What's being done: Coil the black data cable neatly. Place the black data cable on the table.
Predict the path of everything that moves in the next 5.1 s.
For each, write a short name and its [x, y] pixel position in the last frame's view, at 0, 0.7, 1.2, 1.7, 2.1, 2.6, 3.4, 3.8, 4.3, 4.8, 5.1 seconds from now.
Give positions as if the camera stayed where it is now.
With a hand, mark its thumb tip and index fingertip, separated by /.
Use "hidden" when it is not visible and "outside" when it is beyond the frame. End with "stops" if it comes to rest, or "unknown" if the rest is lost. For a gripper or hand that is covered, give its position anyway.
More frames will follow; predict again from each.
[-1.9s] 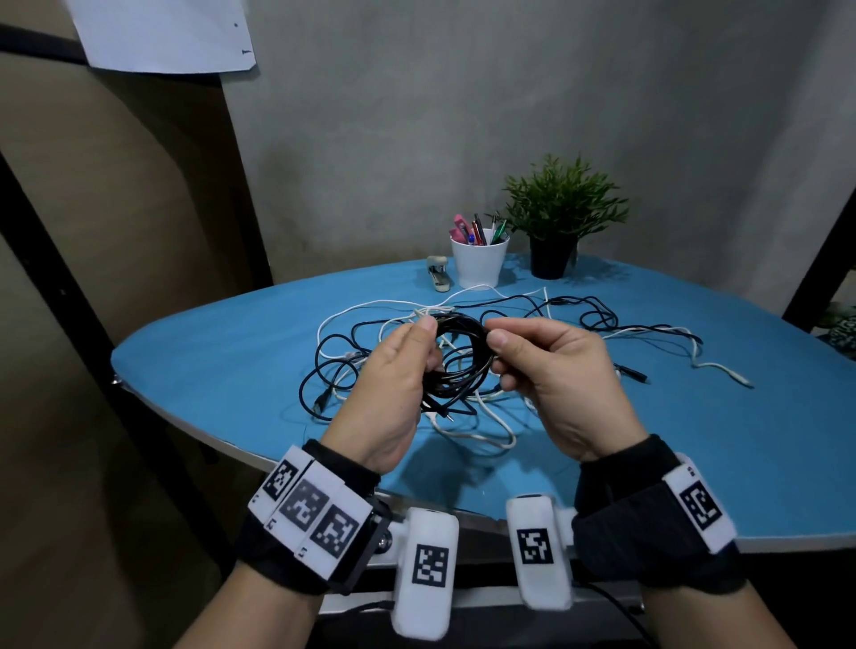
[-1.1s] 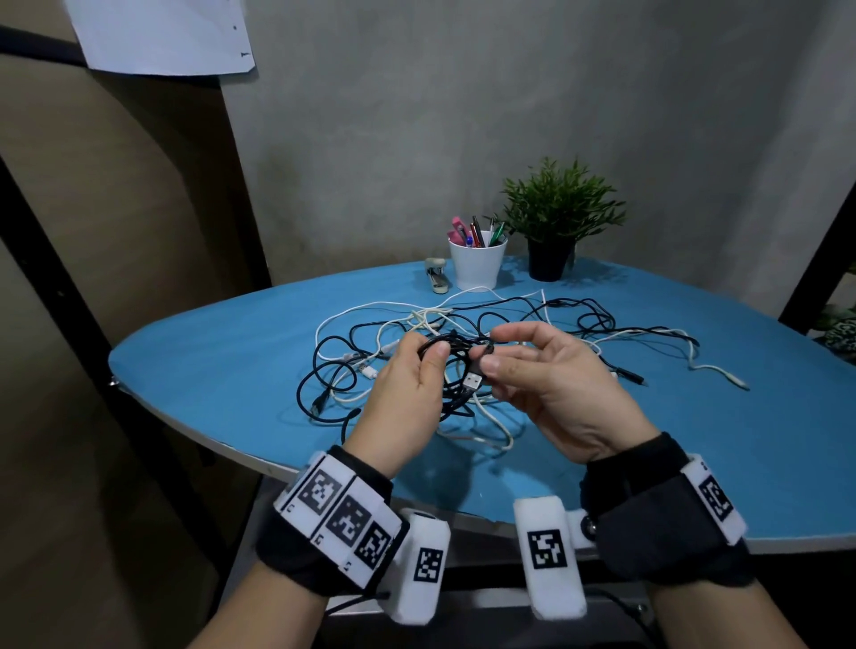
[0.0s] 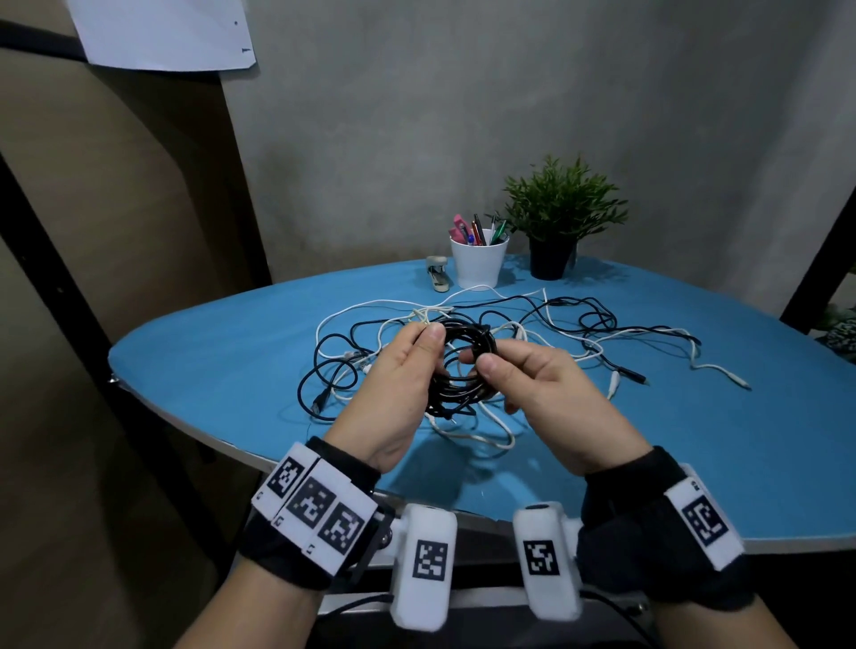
thin black data cable: [461, 364] [488, 326] [493, 324] [471, 342] [474, 345] [451, 336] [392, 349] [334, 353] [241, 369] [247, 376] [243, 377]
black data cable with white charger plug: [326, 375] [326, 375] [326, 375] [326, 375] [326, 375] [326, 375] [326, 375] [326, 375] [336, 429] [349, 375] [366, 329]
left hand: [438, 321]/[451, 352] [461, 373]/[452, 336] [481, 382]/[460, 358] [455, 372]/[436, 369] [443, 392]/[450, 367] [441, 351]/[437, 334] [398, 353]/[375, 335] [326, 356]/[305, 340] [232, 367]/[226, 364] [238, 365]/[239, 374] [340, 340]/[345, 306]
right hand: [478, 358]/[458, 357] [512, 325]/[492, 321] [516, 316]/[497, 312] [485, 348]/[469, 341] [489, 348]/[474, 339] [472, 335]/[460, 330] [413, 341]/[411, 343] [373, 350]/[370, 321] [360, 409]/[330, 429] [360, 336]/[350, 342] [387, 315]/[374, 316]

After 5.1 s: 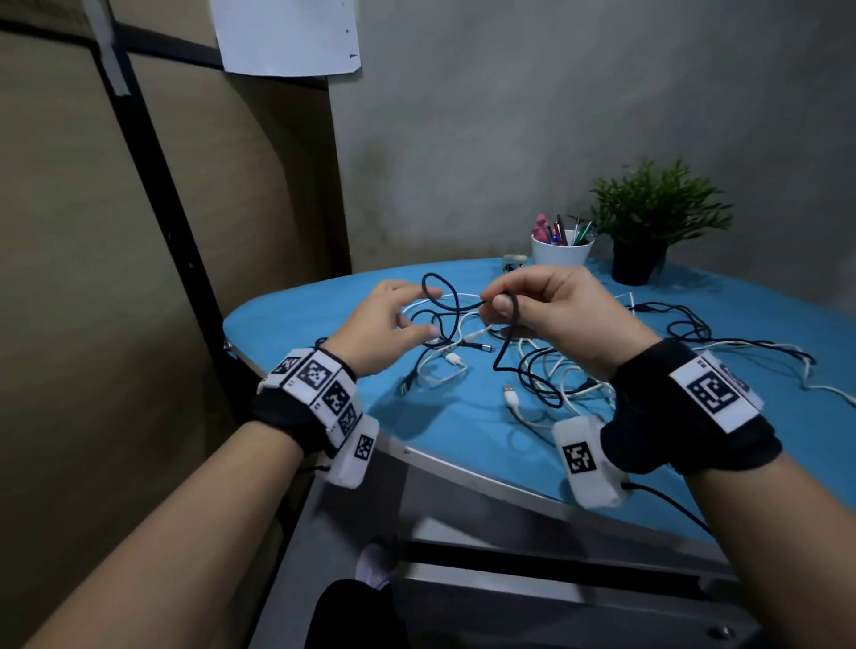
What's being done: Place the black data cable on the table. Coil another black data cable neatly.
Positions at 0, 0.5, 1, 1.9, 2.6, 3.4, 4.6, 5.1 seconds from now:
black data cable with white charger plug: [481, 310] [553, 279] [543, 226] [591, 286] [616, 358] [597, 322] [614, 314] [655, 339]
left hand: [439, 323]/[445, 293] [457, 359]/[461, 356] [457, 228]/[465, 236] [473, 244]/[476, 236] [558, 395]/[551, 404] [541, 280]/[540, 290] [561, 301]/[565, 311] [584, 407]/[581, 417]
right hand: [493, 301]/[483, 301] [625, 234]/[615, 216] [630, 295]/[608, 290] [618, 282]/[549, 332] [699, 267]/[674, 260] [603, 323]/[609, 370] [625, 300]/[635, 352] [713, 232]/[683, 248]

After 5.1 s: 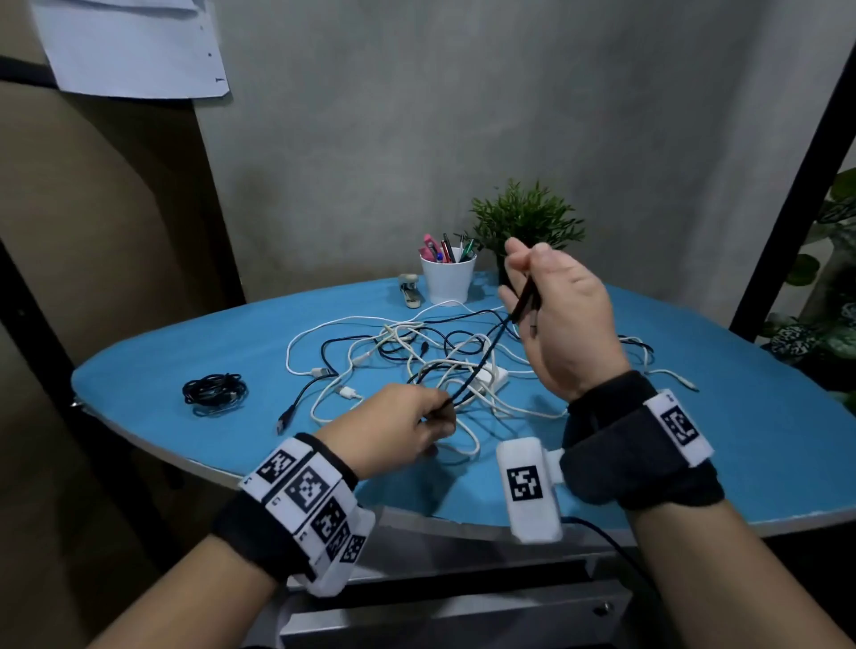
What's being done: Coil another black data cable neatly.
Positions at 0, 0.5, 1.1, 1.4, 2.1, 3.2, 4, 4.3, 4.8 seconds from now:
black data cable with white charger plug: [490, 351] [438, 326] [501, 311] [476, 307] [510, 298] [519, 299] [489, 296] [512, 279] [503, 306]
left hand: [452, 420]/[450, 431] [422, 301]/[433, 301] [431, 374]/[437, 385] [445, 308]/[452, 307] [432, 377]/[442, 388] [429, 365]/[430, 373] [432, 312]/[436, 323] [407, 297]/[410, 299] [409, 325]/[441, 319]
right hand: [532, 249]/[507, 265] [445, 332]/[466, 374] [533, 241]/[514, 252] [473, 296]/[475, 319] [543, 241]/[526, 253] [553, 239]/[541, 257] [487, 288]/[483, 313] [527, 268]/[520, 289] [513, 296]/[508, 319]

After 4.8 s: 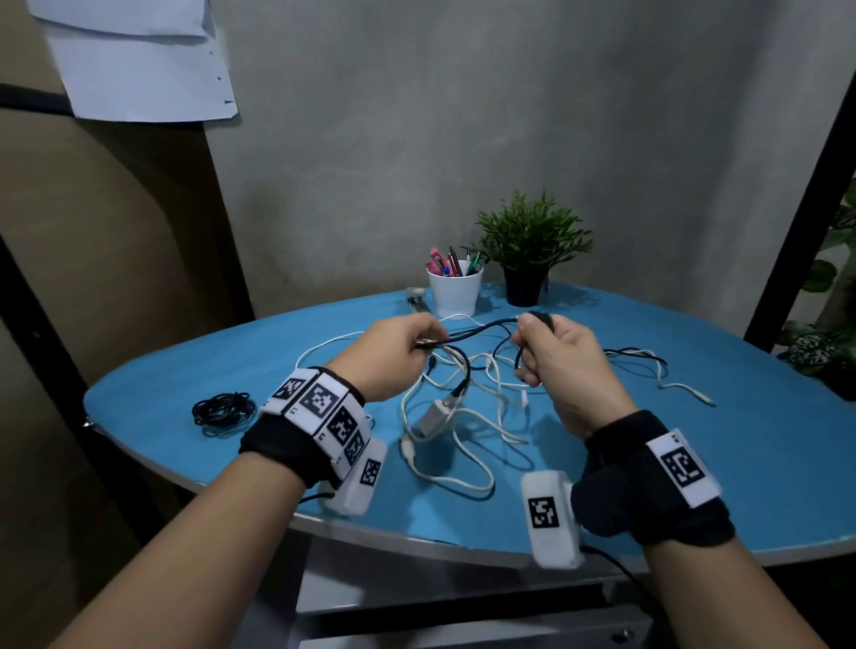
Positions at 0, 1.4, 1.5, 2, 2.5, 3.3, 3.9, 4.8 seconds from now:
black data cable with white charger plug: [511, 324] [509, 351] [510, 350] [528, 334] [530, 311] [538, 304] [545, 309] [483, 350]
left hand: [416, 344]/[449, 338] [421, 293]/[425, 304] [417, 290]/[422, 301] [394, 293]/[397, 300] [424, 334]/[419, 349] [382, 325]/[408, 315] [420, 352]/[429, 359] [449, 353]/[449, 355]
right hand: [522, 314]/[517, 338] [504, 342]/[497, 367] [502, 341]/[493, 365] [525, 325]/[517, 350] [537, 283]/[529, 297] [540, 286]/[535, 301] [580, 264]/[574, 274] [459, 354]/[484, 378]

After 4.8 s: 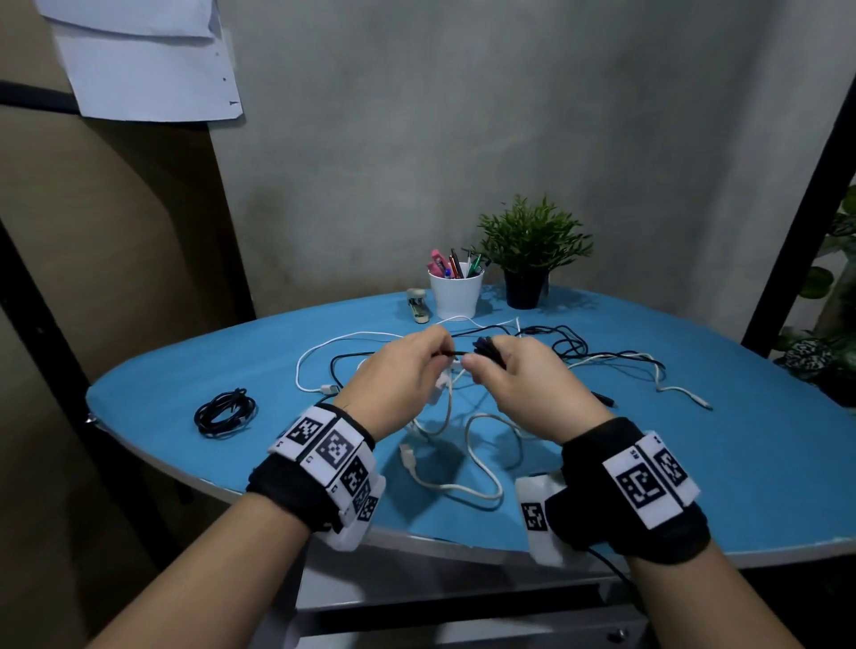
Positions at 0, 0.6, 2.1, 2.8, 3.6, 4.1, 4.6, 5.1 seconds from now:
black data cable with white charger plug: [484, 351] [488, 355] [448, 409] [449, 416] [455, 433] [454, 436] [439, 413] [442, 411]
left hand: [451, 354]/[451, 355] [467, 348]/[470, 337] [425, 407]/[437, 419] [436, 419]/[443, 429] [448, 430]/[448, 436] [437, 435]/[435, 444] [422, 406]/[426, 432] [435, 417]/[437, 423]
right hand: [460, 355]/[485, 378] [494, 312]/[493, 346] [468, 372]/[454, 397] [489, 388]/[474, 374] [455, 376]/[459, 381] [498, 363]/[489, 369] [501, 352]/[499, 372] [463, 398]/[464, 405]

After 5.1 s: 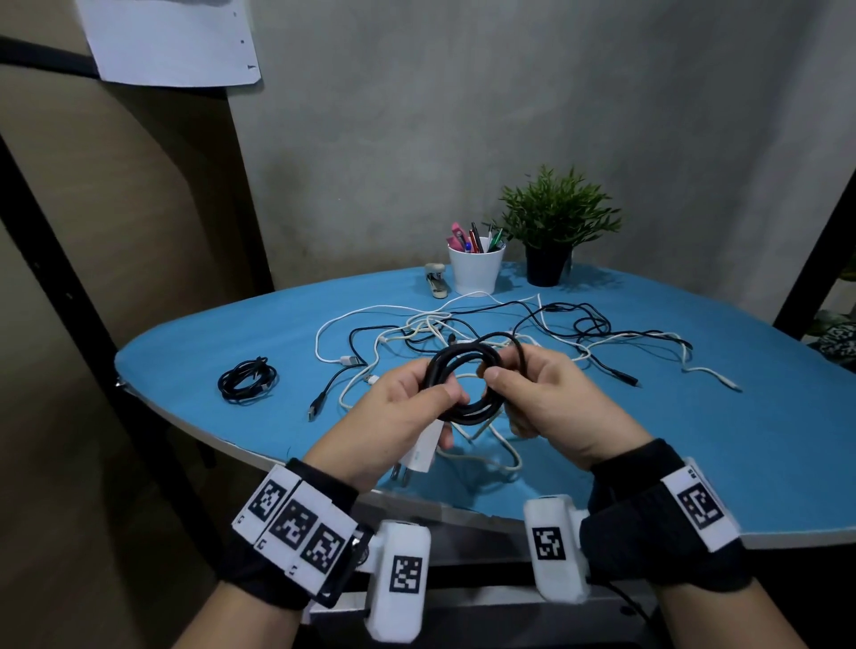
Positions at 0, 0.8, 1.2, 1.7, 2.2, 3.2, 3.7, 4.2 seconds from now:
black data cable with white charger plug: [465, 381] [457, 388] [459, 401] [451, 388] [461, 375] [460, 367] [430, 361] [451, 359]
left hand: [458, 388]/[461, 393] [442, 353]/[442, 386] [443, 367]/[449, 406] [439, 354]/[438, 391] [450, 340]/[456, 379] [439, 327]/[438, 373] [427, 324]/[404, 357] [446, 329]/[439, 362]
right hand: [487, 370]/[488, 376] [475, 354]/[467, 358] [527, 311]/[510, 328] [485, 351]/[480, 342] [475, 371]/[491, 370] [532, 333]/[514, 335] [487, 372]/[494, 375] [461, 361]/[477, 361]

